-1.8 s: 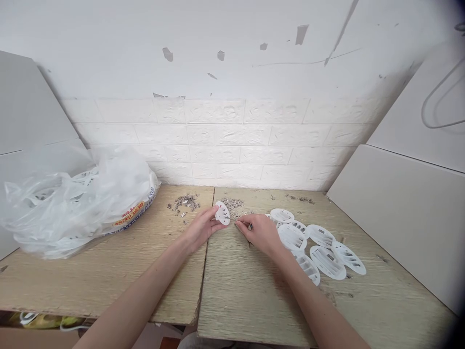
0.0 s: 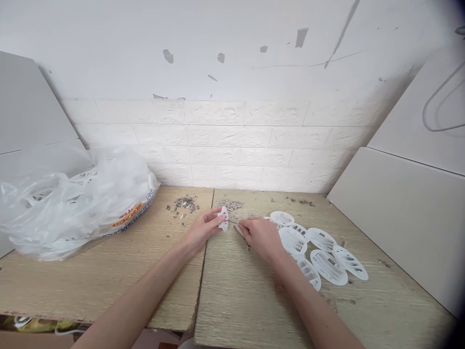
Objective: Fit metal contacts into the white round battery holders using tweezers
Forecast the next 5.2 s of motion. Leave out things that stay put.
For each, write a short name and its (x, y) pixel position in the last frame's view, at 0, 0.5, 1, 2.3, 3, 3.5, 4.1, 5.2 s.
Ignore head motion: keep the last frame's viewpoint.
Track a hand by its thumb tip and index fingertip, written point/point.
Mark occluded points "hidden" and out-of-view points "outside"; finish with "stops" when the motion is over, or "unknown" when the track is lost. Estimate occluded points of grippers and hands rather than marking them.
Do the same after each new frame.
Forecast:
white round battery holder: (223, 218) (223, 218) (224, 218) (224, 216) (223, 218) (223, 219) (228, 216) (228, 227)
metal tweezers: (234, 223) (235, 223) (237, 223) (239, 223) (238, 222) (235, 224) (241, 217) (237, 227)
left hand: (225, 215)/(226, 209) (222, 212)/(225, 211) (224, 212)/(228, 211) (222, 213)/(226, 209) (222, 214)/(226, 209) (225, 218)/(224, 212) (225, 219)/(228, 206) (227, 228)/(227, 226)
right hand: (243, 224)/(248, 238) (243, 224)/(249, 236) (242, 224)/(247, 236) (241, 224)/(241, 231) (242, 222)/(244, 233) (241, 226)/(245, 238) (237, 217)/(234, 215) (235, 228)/(231, 223)

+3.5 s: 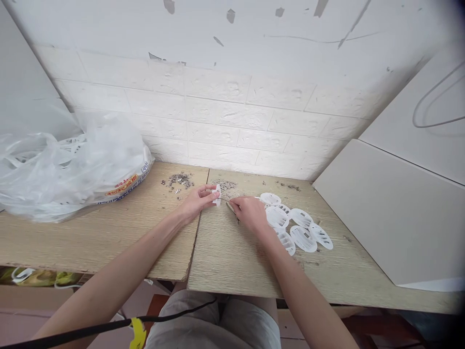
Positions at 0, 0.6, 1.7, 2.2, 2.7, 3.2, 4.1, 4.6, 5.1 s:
white round battery holder: (217, 195) (222, 192) (221, 202) (218, 219) (217, 221) (218, 222) (217, 221) (218, 223) (218, 217)
metal tweezers: (227, 201) (234, 194) (230, 202) (222, 203) (222, 208) (221, 207) (221, 207) (220, 208) (229, 202)
left hand: (220, 193)/(218, 189) (220, 194)/(223, 183) (221, 202)/(221, 201) (221, 210)/(220, 211) (219, 215)/(219, 216) (219, 215)/(220, 215) (218, 215)/(215, 219) (218, 215)/(218, 216) (219, 204)/(218, 209)
right hand: (233, 202)/(236, 213) (231, 194)/(228, 192) (228, 203)/(224, 199) (225, 213)/(225, 211) (223, 215)/(225, 212) (224, 216)/(227, 217) (224, 216)/(226, 217) (224, 216)/(225, 215) (225, 206)/(225, 211)

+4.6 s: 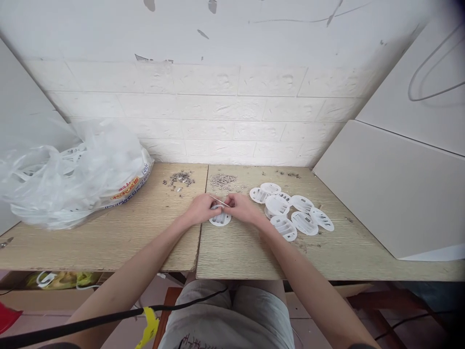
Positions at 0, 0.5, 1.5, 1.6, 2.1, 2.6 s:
white round battery holder: (220, 216) (220, 211) (218, 210) (219, 210) (217, 209) (222, 201)
metal tweezers: (221, 202) (229, 195) (228, 193) (228, 194) (230, 195) (236, 190)
left hand: (220, 209)/(220, 210) (220, 197)/(219, 203) (219, 206)/(220, 204) (219, 205)/(220, 204) (219, 204)/(221, 202) (215, 187)/(217, 182)
right hand: (226, 209)/(227, 208) (226, 200)/(227, 204) (225, 199)/(224, 203) (225, 199)/(225, 203) (225, 199)/(223, 202) (228, 192)/(227, 194)

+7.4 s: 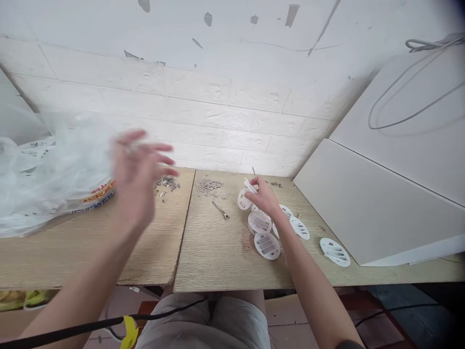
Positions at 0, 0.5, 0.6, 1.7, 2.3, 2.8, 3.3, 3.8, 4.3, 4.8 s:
metal tweezers: (254, 174) (231, 192) (219, 199) (261, 195) (235, 200) (250, 213) (175, 233) (216, 231) (256, 230) (295, 228)
stack of white round battery holders: (250, 187) (219, 216) (219, 216) (213, 227) (211, 222) (153, 224) (135, 217) (137, 214) (135, 217) (135, 217)
white round battery holder: hidden hidden hidden (250, 227) (249, 224) (249, 221) (173, 237) (159, 236) stops
white round battery holder: (267, 245) (267, 245) (267, 245) (267, 245) (267, 245) (267, 245) (267, 245) (261, 245) (257, 245) (226, 255)
white round battery holder: hidden (285, 231) (285, 231) (285, 231) (285, 231) (285, 231) (285, 231) (285, 231) (266, 223) (227, 222)
white round battery holder: (299, 228) (299, 228) (299, 228) (299, 228) (299, 228) (299, 228) (299, 228) (299, 228) (285, 232) (246, 224)
right hand: (246, 194)/(249, 187) (220, 212)/(227, 204) (216, 220)/(224, 206) (254, 208)/(257, 209) (224, 214)/(226, 205) (251, 220)/(249, 217) (174, 242)/(175, 233) (238, 225)/(237, 220) (250, 237)/(252, 228) (276, 237)/(270, 233)

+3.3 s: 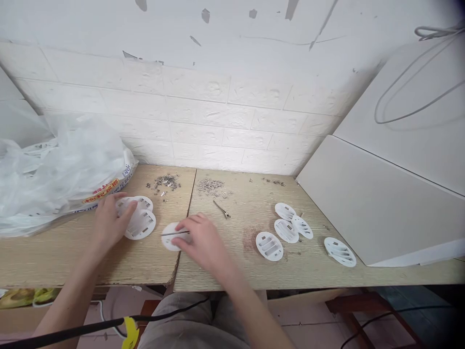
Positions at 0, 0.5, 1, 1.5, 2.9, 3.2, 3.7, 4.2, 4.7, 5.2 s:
metal tweezers: (174, 233) (216, 231) (257, 229) (297, 227) (303, 202) (288, 202) (271, 205) (245, 186) (248, 190) (241, 189)
white round battery holder: (173, 237) (160, 236) stops
white round battery holder: (270, 246) (262, 245) (258, 244) (226, 255) hidden (193, 233) stops
white round battery holder: (286, 231) (286, 231) (267, 222) (228, 221) (209, 213) stops
white round battery holder: (303, 227) (303, 227) (286, 232) (247, 224) (224, 224) stops
white round battery holder: (285, 211) (285, 211) (285, 211) (285, 211) (286, 210) (266, 215) (256, 218) stops
left hand: (137, 201)/(129, 196) (152, 222)/(147, 201) (200, 253)/(210, 231) (236, 267)/(239, 227) (220, 235)/(230, 227) (231, 236)/(240, 230) (241, 230)/(246, 228) (265, 277)/(265, 280) (263, 283)/(273, 283) (263, 281)/(271, 283)
right hand: (173, 241)/(175, 233) (238, 224)/(237, 219) (251, 237)/(253, 227) (277, 236)/(271, 232) (300, 208)/(295, 213) (280, 205)/(278, 210) (274, 208)/(273, 211) (249, 189)/(245, 187) (252, 191)/(247, 194) (244, 190)/(241, 189)

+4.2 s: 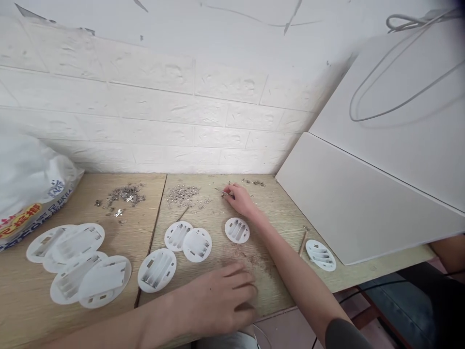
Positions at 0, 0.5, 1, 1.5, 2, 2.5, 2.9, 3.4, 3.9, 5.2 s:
metal tweezers: (223, 192) (227, 196) (218, 196) (220, 181) (233, 185) (242, 176) (240, 182) (236, 182) (260, 178) (251, 179)
left hand: (248, 312)/(248, 313) (246, 320)/(257, 316) stops
right hand: (228, 195)/(224, 193) (231, 197)/(226, 201) (222, 197)/(219, 196) (229, 184)/(223, 187) (242, 186)/(234, 186) (247, 180)/(241, 180) (246, 183)/(244, 186) (233, 184)/(235, 189) (262, 180)/(257, 182) (252, 185)/(252, 183)

